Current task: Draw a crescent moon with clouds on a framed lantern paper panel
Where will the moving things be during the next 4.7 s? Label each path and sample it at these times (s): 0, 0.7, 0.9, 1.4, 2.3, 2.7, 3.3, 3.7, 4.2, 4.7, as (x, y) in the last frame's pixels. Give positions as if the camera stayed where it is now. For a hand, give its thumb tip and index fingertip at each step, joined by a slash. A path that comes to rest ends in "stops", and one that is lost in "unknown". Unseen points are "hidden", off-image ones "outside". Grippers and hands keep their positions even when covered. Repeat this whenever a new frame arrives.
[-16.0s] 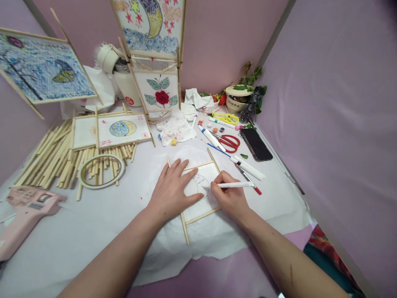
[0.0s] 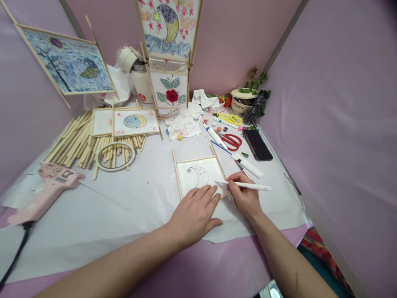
left hand: (222, 222)/(220, 196) (219, 214)/(213, 185) (216, 212)/(212, 183) stops

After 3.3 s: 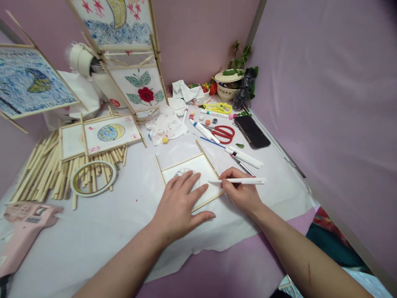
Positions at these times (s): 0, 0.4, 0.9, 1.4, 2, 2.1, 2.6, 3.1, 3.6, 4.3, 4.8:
white marker pen: (239, 180) (240, 180) (239, 181) (240, 179) (241, 180) (241, 180) (240, 180) (242, 181) (242, 181) (243, 184) (242, 188)

